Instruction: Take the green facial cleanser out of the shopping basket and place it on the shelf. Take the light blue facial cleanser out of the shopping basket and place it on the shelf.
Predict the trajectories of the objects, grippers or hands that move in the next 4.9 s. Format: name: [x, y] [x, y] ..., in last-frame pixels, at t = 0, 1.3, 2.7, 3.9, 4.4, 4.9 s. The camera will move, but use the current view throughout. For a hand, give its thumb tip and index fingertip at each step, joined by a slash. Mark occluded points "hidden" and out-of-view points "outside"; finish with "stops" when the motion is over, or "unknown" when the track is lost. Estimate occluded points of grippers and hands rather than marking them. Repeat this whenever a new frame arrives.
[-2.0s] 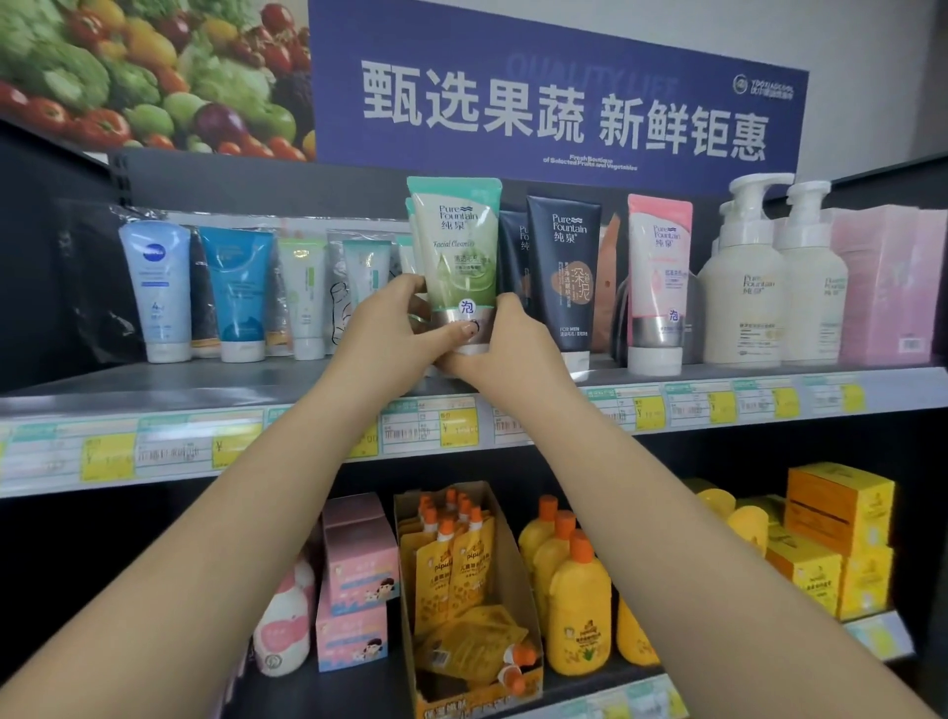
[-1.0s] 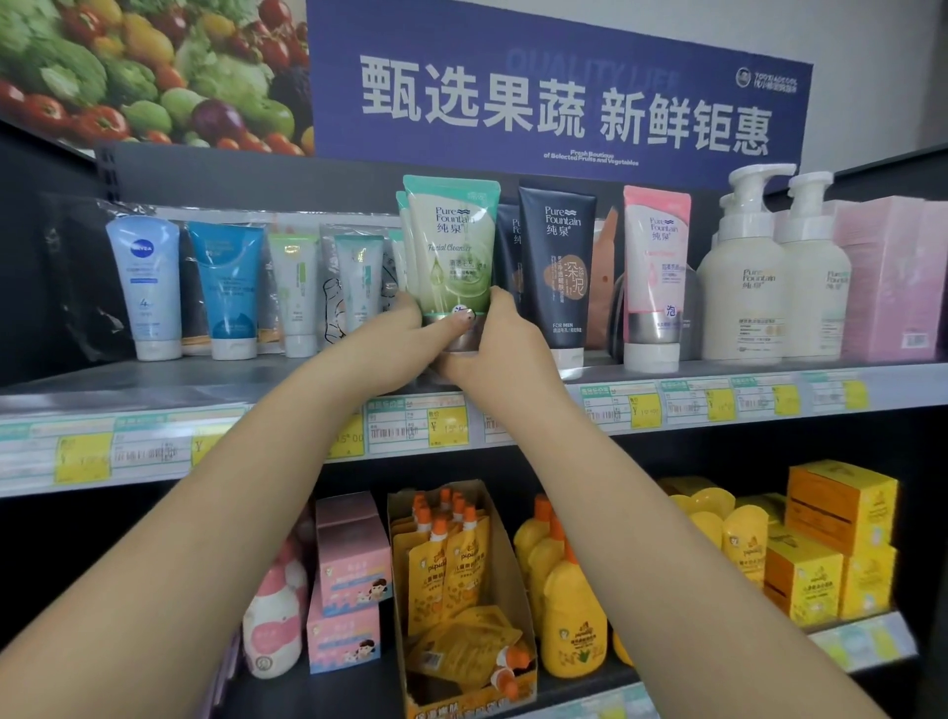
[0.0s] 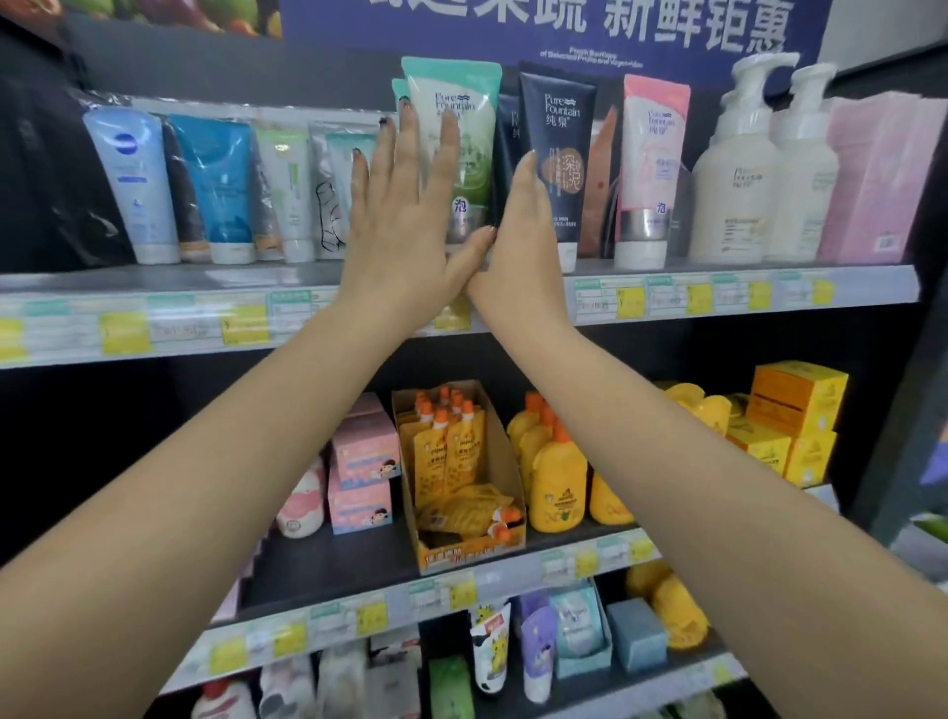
light blue facial cleanser tube with teal cap: hidden outside outside [482, 554] [406, 322] [267, 37]
left hand: [486, 218]/[441, 104] outside outside [462, 512]/[419, 526] [435, 425]/[424, 383] [311, 111]/[309, 112]
right hand: [458, 240]/[530, 143] outside outside [456, 640]/[479, 587] [368, 433]/[414, 400] [252, 189]/[303, 164]

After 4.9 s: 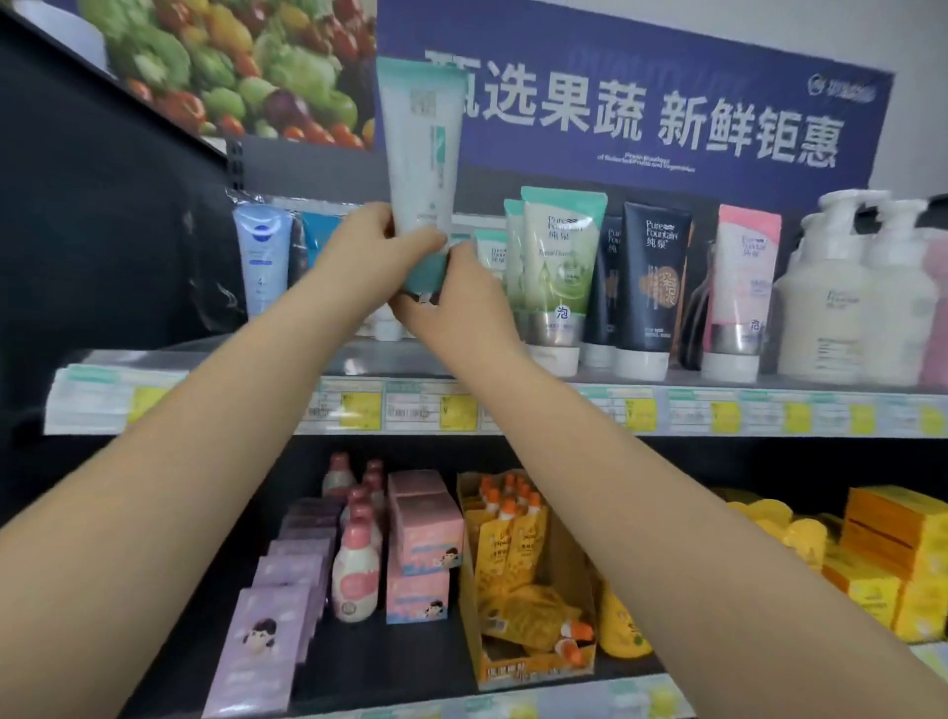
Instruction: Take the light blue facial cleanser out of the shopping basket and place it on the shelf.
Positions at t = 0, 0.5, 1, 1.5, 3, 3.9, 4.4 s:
light blue facial cleanser tube with teal cap: [422, 175] [415, 231] [443, 264] [454, 268] [463, 266] [468, 248] hidden
left hand: [450, 233]/[440, 229] [448, 273]/[429, 248] [465, 302]/[467, 294] [457, 314]/[465, 288] [449, 320]/[460, 305] [429, 303]/[440, 219] outside/[603, 692]
right hand: [384, 290]/[425, 268] [411, 311]/[439, 287] [439, 319]/[461, 289] [447, 322]/[477, 287] [454, 312]/[503, 242] [427, 349]/[465, 261] outside/[552, 665]

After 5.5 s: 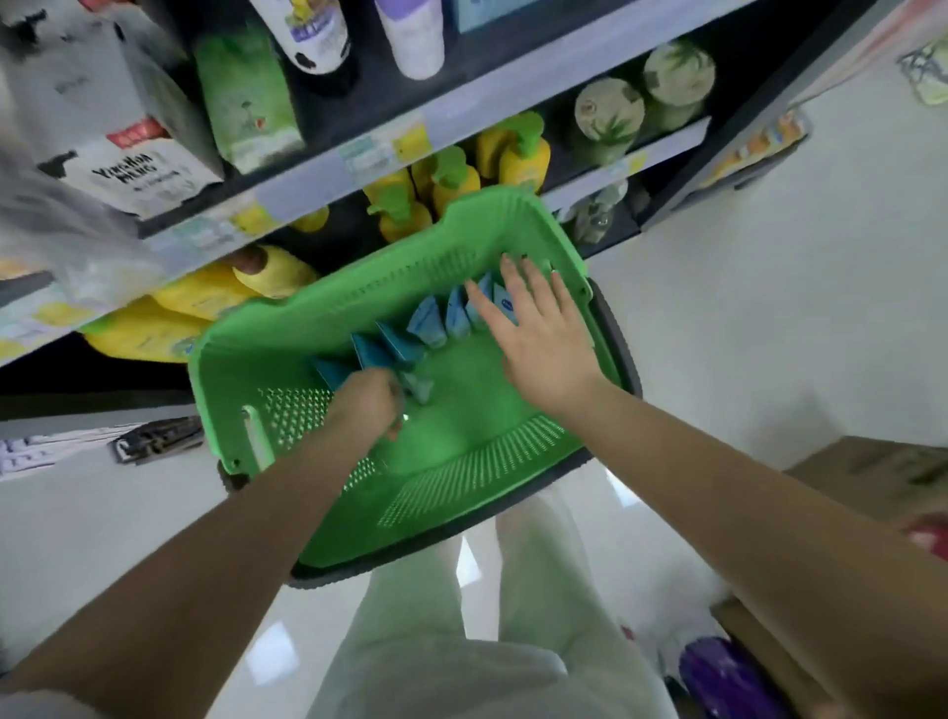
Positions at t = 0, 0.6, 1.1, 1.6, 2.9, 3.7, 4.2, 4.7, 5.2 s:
light blue facial cleanser tube with teal cap: [415, 388] [424, 385] [423, 387] [463, 329] hidden hidden hidden hidden hidden
left hand: [396, 398]/[395, 404] [427, 396]/[429, 409] [428, 381]/[426, 402] [441, 327]/[436, 362] unknown
right hand: [526, 359]/[485, 286] [534, 359]/[502, 297] [520, 370]/[487, 310] [532, 365]/[496, 287] unknown

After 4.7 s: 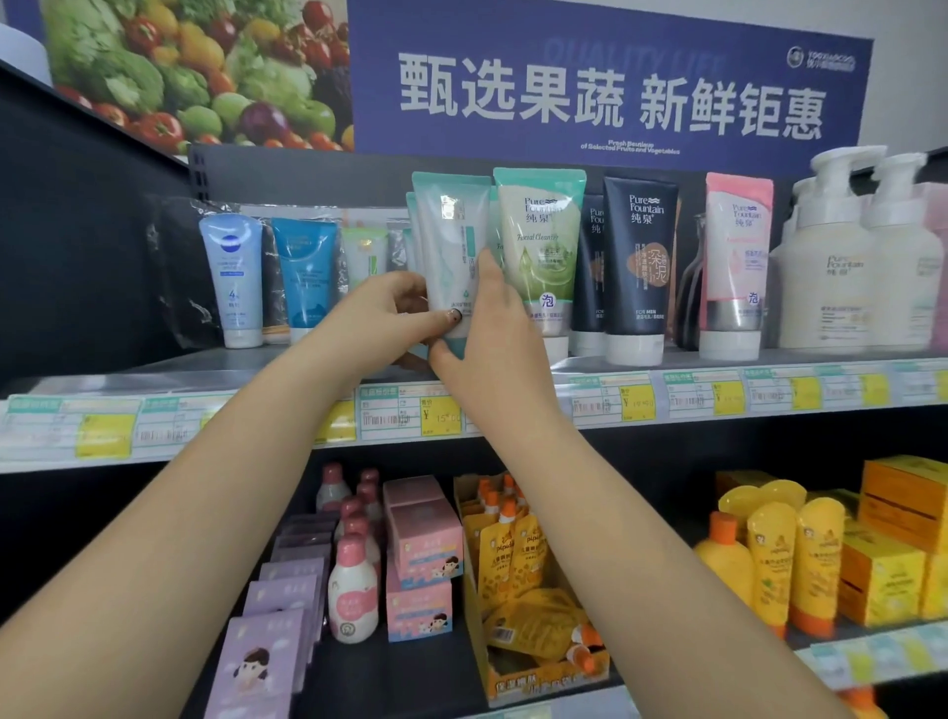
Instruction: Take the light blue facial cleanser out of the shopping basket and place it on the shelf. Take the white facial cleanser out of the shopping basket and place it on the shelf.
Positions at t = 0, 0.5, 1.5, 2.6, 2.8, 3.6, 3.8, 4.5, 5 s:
white facial cleanser tube with lime top: hidden hidden outside outside outside outside outside [522, 683] [172, 189]
left hand: [457, 308]/[458, 288] [402, 280]/[415, 260] outside outside outside outside outside [492, 654]/[478, 652] [361, 325]/[289, 292]
right hand: [432, 331]/[483, 237] [437, 329]/[484, 246] outside outside outside outside outside [464, 695]/[469, 611] [313, 347]/[349, 350]

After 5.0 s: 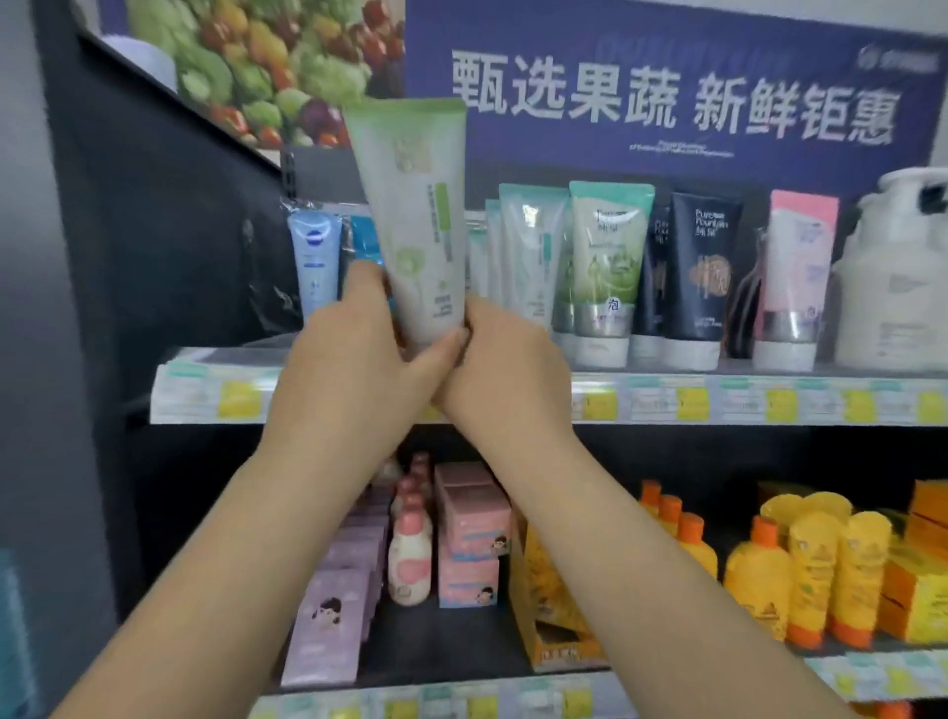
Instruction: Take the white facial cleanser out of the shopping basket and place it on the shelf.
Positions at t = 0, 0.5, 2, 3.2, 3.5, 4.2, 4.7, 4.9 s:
white facial cleanser tube with lime top: [415, 222] [407, 214] [442, 262] [442, 268] [444, 268] [444, 322] hidden hidden
left hand: [468, 319]/[408, 288] [443, 269]/[410, 253] [418, 322]/[421, 323] [418, 325]/[428, 316] [413, 311]/[401, 296] [461, 557]/[476, 449] outside outside
right hand: [418, 336]/[444, 340] [387, 307]/[434, 286] [435, 319]/[447, 289] unknown

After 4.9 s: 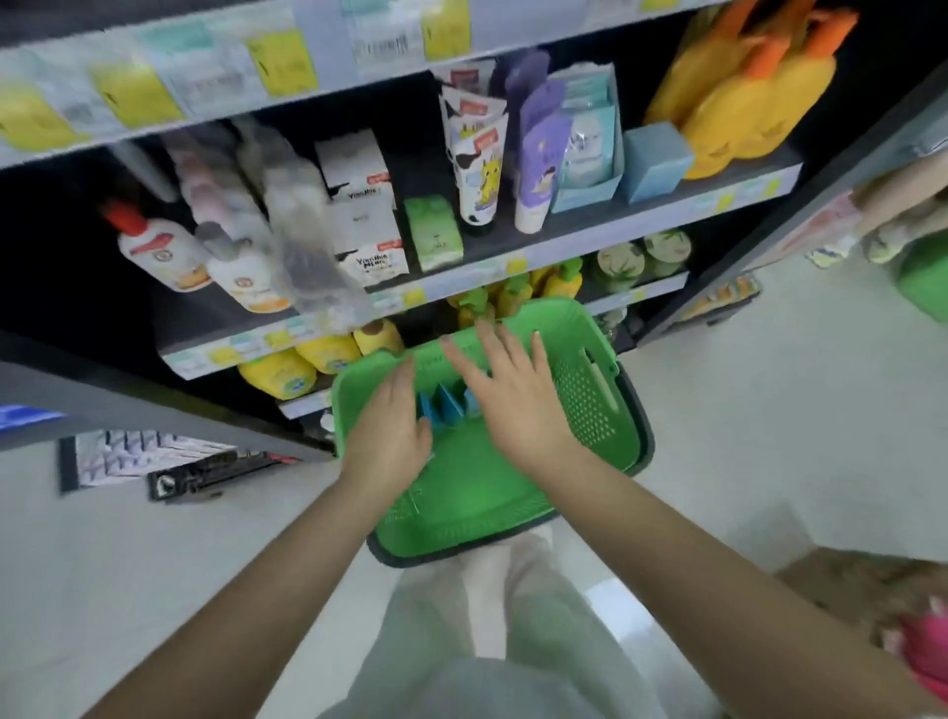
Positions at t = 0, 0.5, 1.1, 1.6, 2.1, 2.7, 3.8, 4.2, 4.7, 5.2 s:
white facial cleanser tube with lime top: [422, 452] [422, 452] [424, 451] [463, 427] [496, 335] outside hidden hidden hidden hidden
left hand: [422, 413]/[405, 349] [427, 454]/[417, 466] [434, 465]/[416, 471] [450, 431]/[453, 441] [487, 331]/[468, 345] unknown
right hand: [499, 388]/[447, 322] [531, 413]/[492, 361] [536, 408]/[503, 357] [537, 398]/[504, 350] [499, 390]/[480, 327] [446, 8]/outside unknown

